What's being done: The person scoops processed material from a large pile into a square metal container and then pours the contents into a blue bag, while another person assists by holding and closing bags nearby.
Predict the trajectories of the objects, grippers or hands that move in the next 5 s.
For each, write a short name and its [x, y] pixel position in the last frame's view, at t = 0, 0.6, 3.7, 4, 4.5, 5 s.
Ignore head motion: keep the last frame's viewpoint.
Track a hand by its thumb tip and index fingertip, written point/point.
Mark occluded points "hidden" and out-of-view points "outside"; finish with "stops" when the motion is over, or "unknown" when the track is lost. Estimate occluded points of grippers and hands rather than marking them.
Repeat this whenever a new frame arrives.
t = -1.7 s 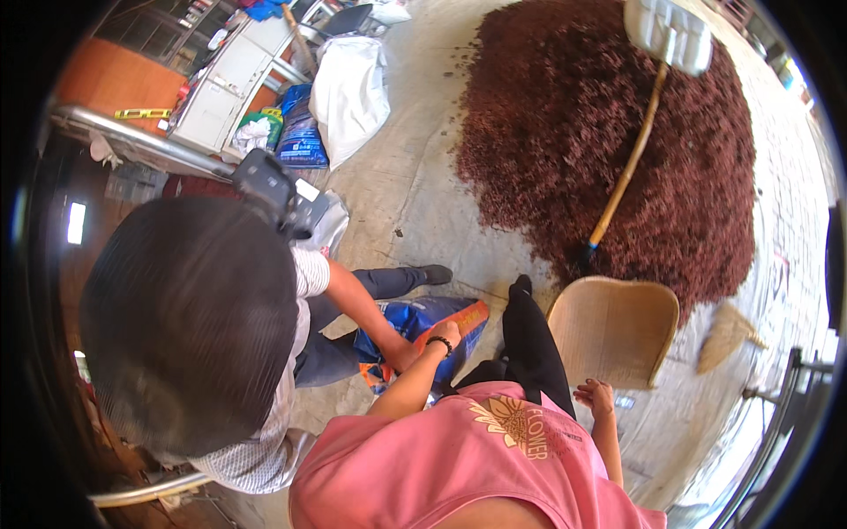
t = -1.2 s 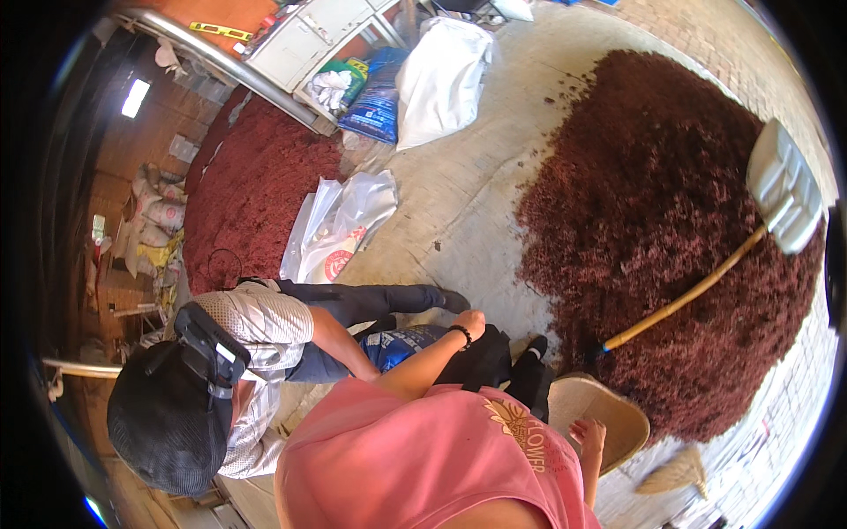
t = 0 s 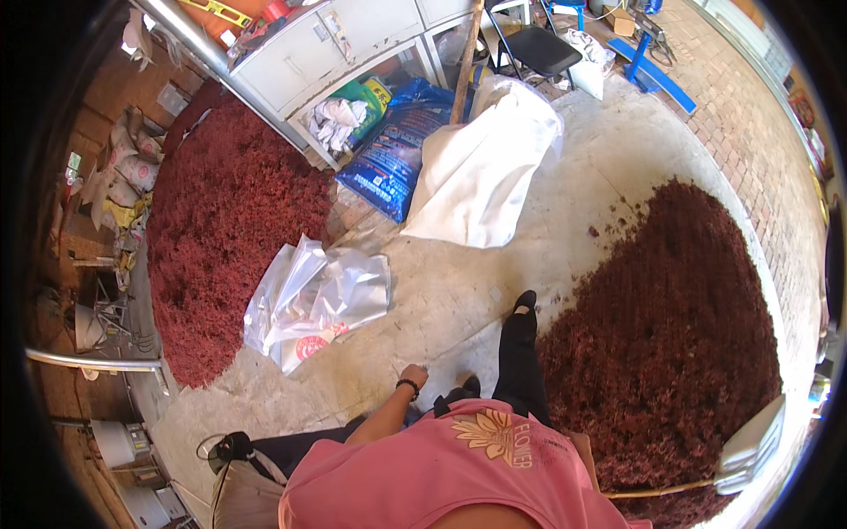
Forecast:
white woven sack with clear plastic liner: [482, 165] [482, 165] [482, 165] [482, 165] [488, 161] [509, 151]
left hand: [421, 377]/[420, 379] [464, 278]/[462, 283] outside [478, 20]/[472, 12] [531, 135]/[522, 152] [519, 145]/[523, 145]
right hand: [567, 431]/[563, 431] [633, 237]/[628, 237] outside [540, 1]/outside [524, 106]/[520, 97] [564, 133]/[551, 137]

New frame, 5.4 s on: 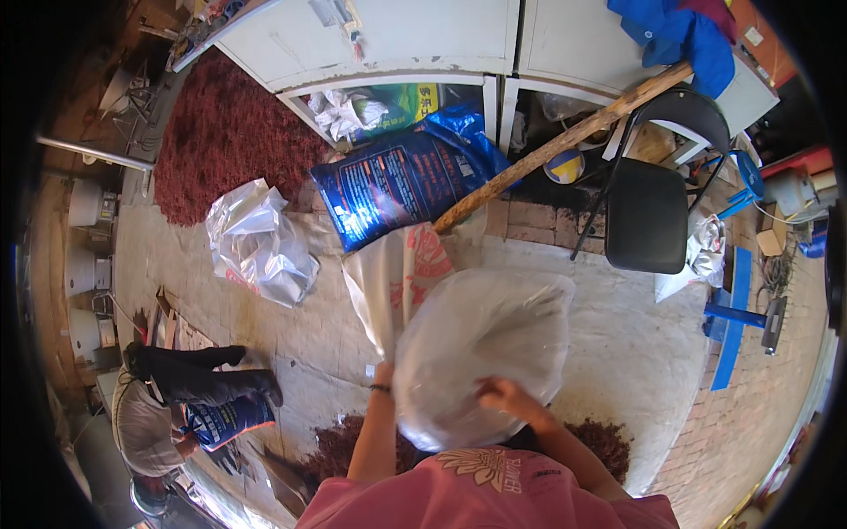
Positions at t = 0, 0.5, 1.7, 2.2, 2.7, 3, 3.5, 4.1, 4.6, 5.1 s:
white woven sack with clear plastic liner: [457, 331] [447, 359] [654, 493] [641, 406] [626, 387] [630, 381] [632, 304] stops
long rough wooden pole: [566, 140] [566, 140] [566, 140] [566, 140] [566, 140] [566, 140] [566, 140] [585, 142] [579, 134] [592, 148]
left hand: [406, 365]/[410, 364] [364, 379]/[373, 377] [551, 470]/[557, 468] [550, 397]/[551, 391] [418, 351]/[418, 357] [401, 330]/[411, 336] [401, 299]/[406, 300] [384, 302]/[390, 306] [388, 283]/[397, 290] [391, 299]/[397, 302]
right hand: [485, 401]/[482, 385] [505, 366]/[506, 355] [726, 524]/[727, 508] [681, 441]/[674, 442] [678, 406]/[701, 398] [550, 412]/[553, 405] [543, 317]/[542, 316] [623, 126]/[635, 142] [618, 119]/[623, 125] [636, 130]/[640, 134]

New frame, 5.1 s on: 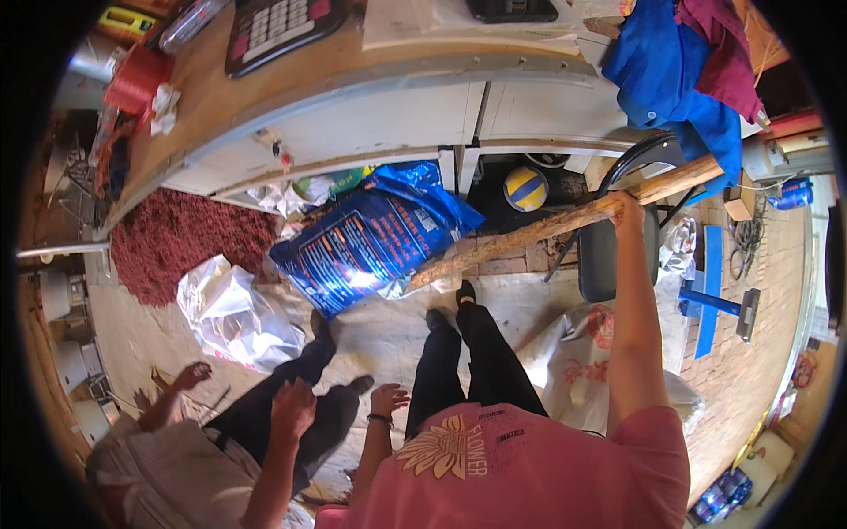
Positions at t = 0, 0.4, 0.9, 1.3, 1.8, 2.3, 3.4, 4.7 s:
long rough wooden pole: [569, 220] [610, 232] [630, 218] [651, 227] [609, 169] [587, 159] stops
left hand: [394, 387]/[399, 385] [416, 411]/[418, 409] [432, 388]/[438, 385] [433, 374]/[442, 371] [451, 411]/[455, 403] [442, 403]/[442, 395] [442, 389]/[444, 381] [448, 390]/[449, 382]
right hand: [616, 193]/[619, 193] [641, 207]/[639, 205] [644, 199]/[645, 193] [643, 230]/[644, 222] [610, 163]/[611, 152] [609, 184]/[615, 173] [585, 282]/[584, 273] [583, 294]/[580, 285]

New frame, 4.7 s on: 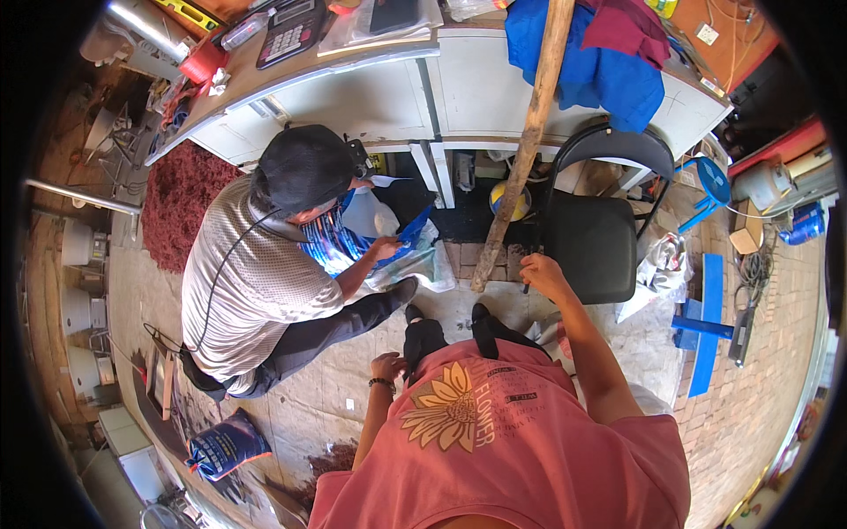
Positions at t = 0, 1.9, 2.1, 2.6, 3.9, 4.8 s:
left hand: [394, 358]/[398, 352] [395, 353]/[399, 348] [395, 355]/[399, 348] [397, 355]/[401, 352] [403, 437]/[405, 435] [353, 478]/[355, 477]
right hand: [526, 271]/[524, 264] [520, 300]/[520, 293] [518, 305]/[518, 297] [518, 310]/[517, 304] [335, 355]/[336, 352] [248, 431]/[250, 429]

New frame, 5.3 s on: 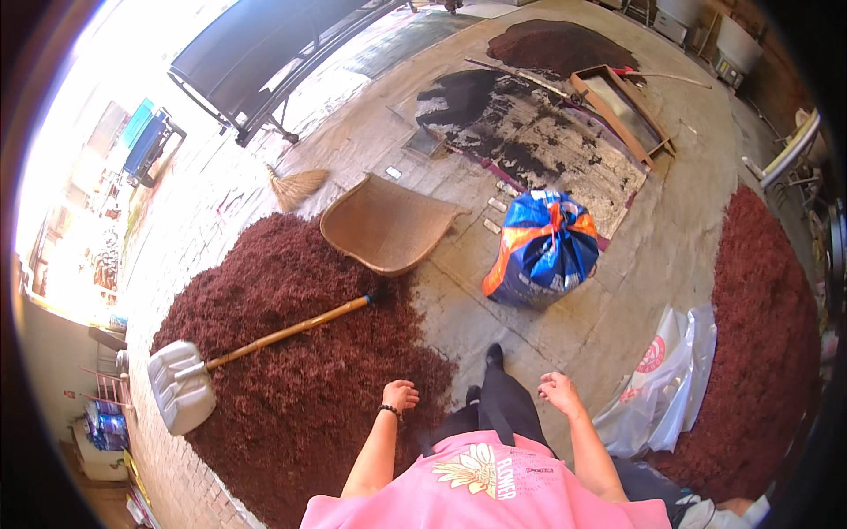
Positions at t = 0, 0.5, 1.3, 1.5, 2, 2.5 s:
left hand: [407, 390]/[412, 386] [415, 341]/[418, 339] [423, 340]/[426, 336] [458, 338]/[460, 333] [432, 308]/[435, 304] [443, 331]/[447, 325]
right hand: [544, 387]/[543, 381] [531, 281]/[529, 278] [407, 235]/[405, 238] [397, 247]/[397, 250] [388, 225]/[389, 230] [389, 239]/[392, 245]

